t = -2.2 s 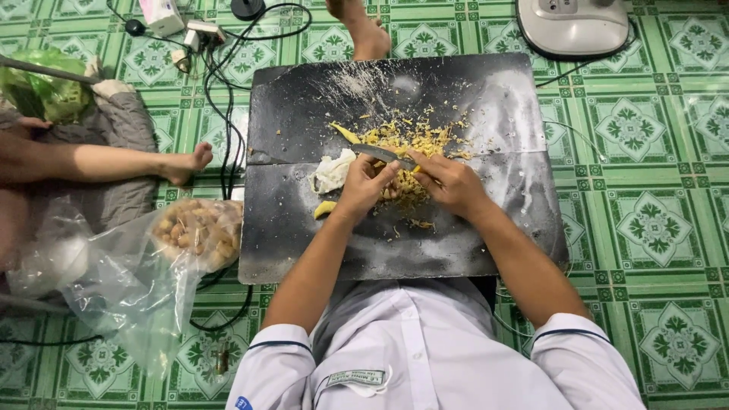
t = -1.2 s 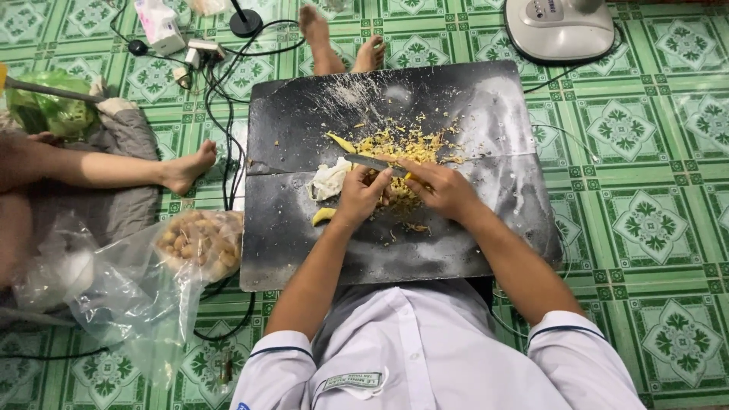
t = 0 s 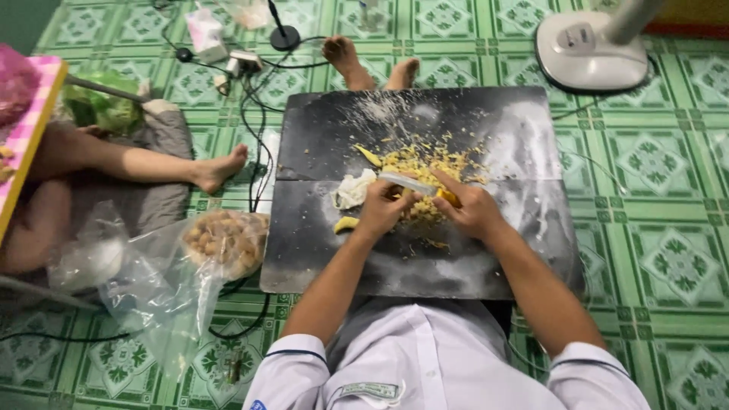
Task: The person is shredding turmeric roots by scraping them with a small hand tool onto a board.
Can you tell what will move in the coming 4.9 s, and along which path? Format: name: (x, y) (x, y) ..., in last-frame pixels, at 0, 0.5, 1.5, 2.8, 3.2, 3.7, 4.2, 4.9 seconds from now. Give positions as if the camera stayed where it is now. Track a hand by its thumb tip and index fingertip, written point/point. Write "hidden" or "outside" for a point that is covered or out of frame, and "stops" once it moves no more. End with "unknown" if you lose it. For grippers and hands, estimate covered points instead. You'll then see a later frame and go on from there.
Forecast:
small knife with yellow handle: (424, 188) (427, 188) (424, 188) (406, 201) (409, 192) (407, 200) stops
left hand: (417, 193)/(413, 178) (413, 186)/(415, 173) (403, 177)/(414, 170) (395, 171)/(411, 174) (393, 171)/(409, 175) (395, 173)/(409, 175) stops
right hand: (434, 201)/(430, 169) (438, 201)/(434, 165) (435, 201)/(433, 167) (420, 210)/(415, 180) (423, 201)/(414, 177) (420, 210)/(412, 178) stops

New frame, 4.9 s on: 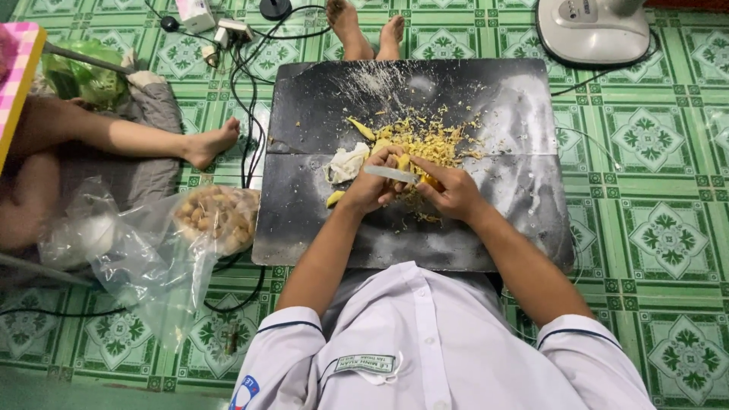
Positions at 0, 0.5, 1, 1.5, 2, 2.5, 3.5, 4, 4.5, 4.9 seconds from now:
small knife with yellow handle: (406, 177) (405, 175) (406, 174) (406, 173) (409, 166) (408, 172) (417, 158) (407, 166) stops
left hand: (392, 154)/(399, 155) (393, 154)/(404, 149) (396, 158)/(407, 146) (401, 166)/(410, 143) (399, 160)/(408, 144) (402, 163)/(411, 143) (398, 158)/(407, 144) (399, 157)/(408, 148) stops
right hand: (417, 185)/(410, 154) (415, 186)/(412, 154) (417, 184)/(414, 152) (418, 182)/(413, 154) (420, 177)/(416, 151) (419, 182)/(417, 149) (426, 171)/(427, 142) (420, 177)/(419, 147) stops

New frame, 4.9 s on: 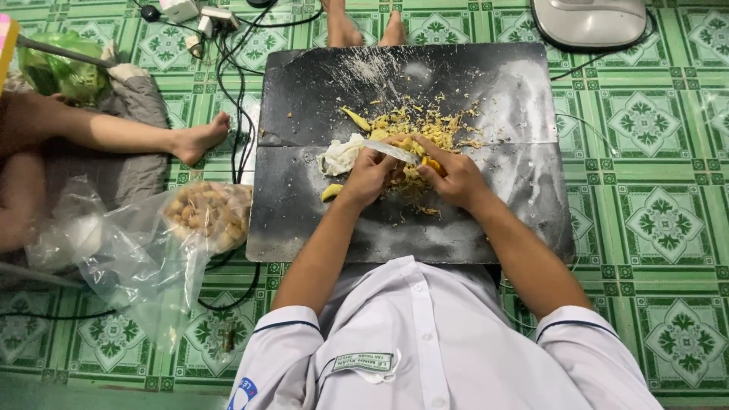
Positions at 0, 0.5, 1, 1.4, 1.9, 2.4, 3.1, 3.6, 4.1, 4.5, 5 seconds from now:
left hand: (398, 149)/(408, 139) (397, 149)/(407, 140) (400, 150)/(407, 148) (399, 153)/(405, 142) (397, 156)/(408, 151) (390, 151)/(407, 145) (398, 160)/(404, 141) (409, 157)/(408, 145) (412, 160)/(408, 157) (411, 157)/(410, 144) (410, 158)/(411, 144)

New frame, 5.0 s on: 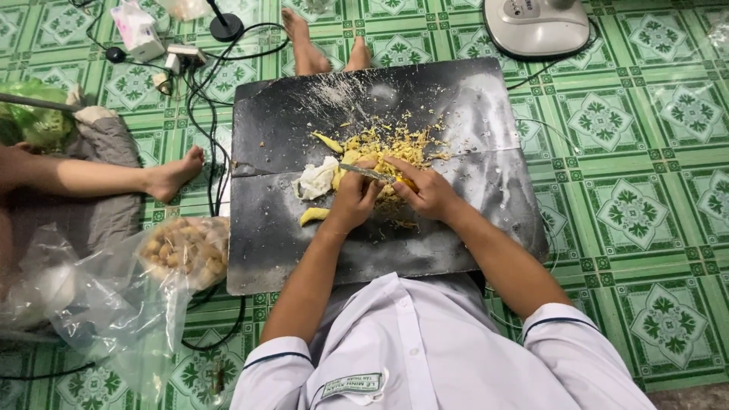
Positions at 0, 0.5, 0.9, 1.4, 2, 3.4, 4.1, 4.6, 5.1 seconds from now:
small knife with yellow handle: (379, 177) (395, 163) (383, 175) stops
left hand: (382, 178)/(381, 164) (382, 177)/(370, 165) (384, 182)/(378, 165) (378, 179)/(378, 176) (380, 178)/(381, 171) (379, 177)/(376, 186) (381, 176)/(379, 178) (375, 177)/(374, 159) (378, 173)/(375, 190)
right hand: (397, 186)/(387, 157) (396, 177)/(407, 136) (398, 179)/(393, 144) (398, 183)/(390, 148) (400, 187)/(390, 153) (404, 184)/(392, 153) (400, 185)/(388, 156) stops

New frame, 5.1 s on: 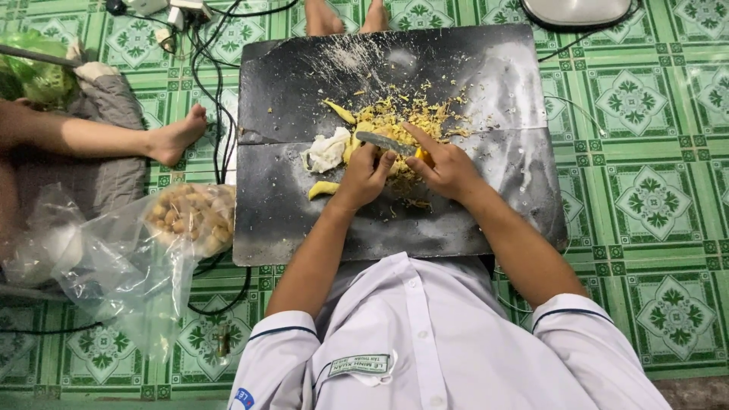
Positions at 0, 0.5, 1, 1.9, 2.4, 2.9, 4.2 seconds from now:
small knife with yellow handle: (398, 146) (397, 145) (397, 149) (398, 146) (401, 138) (420, 137) (410, 125)
left hand: (395, 146)/(390, 164) (393, 148)/(394, 135) (393, 152)/(391, 135) (396, 149)/(393, 153) (393, 149)/(393, 134) (401, 153)/(401, 144) (396, 144)/(390, 131)
right hand: (406, 161)/(403, 123) (407, 161)/(402, 125) (408, 163)/(400, 129) (407, 160)/(401, 127) (413, 153)/(407, 123) (406, 149)/(409, 128) (422, 139)/(421, 124)

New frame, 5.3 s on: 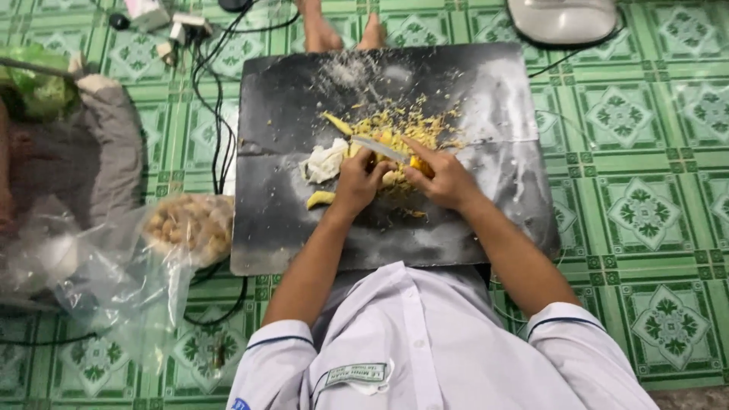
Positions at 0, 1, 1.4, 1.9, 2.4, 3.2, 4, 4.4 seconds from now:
left hand: (392, 161)/(380, 167) (383, 163)/(380, 145) (387, 162)/(383, 144) (386, 156)/(391, 161) (398, 163)/(390, 178) (398, 163)/(388, 178) (396, 162)/(398, 162) (397, 163)/(394, 166)

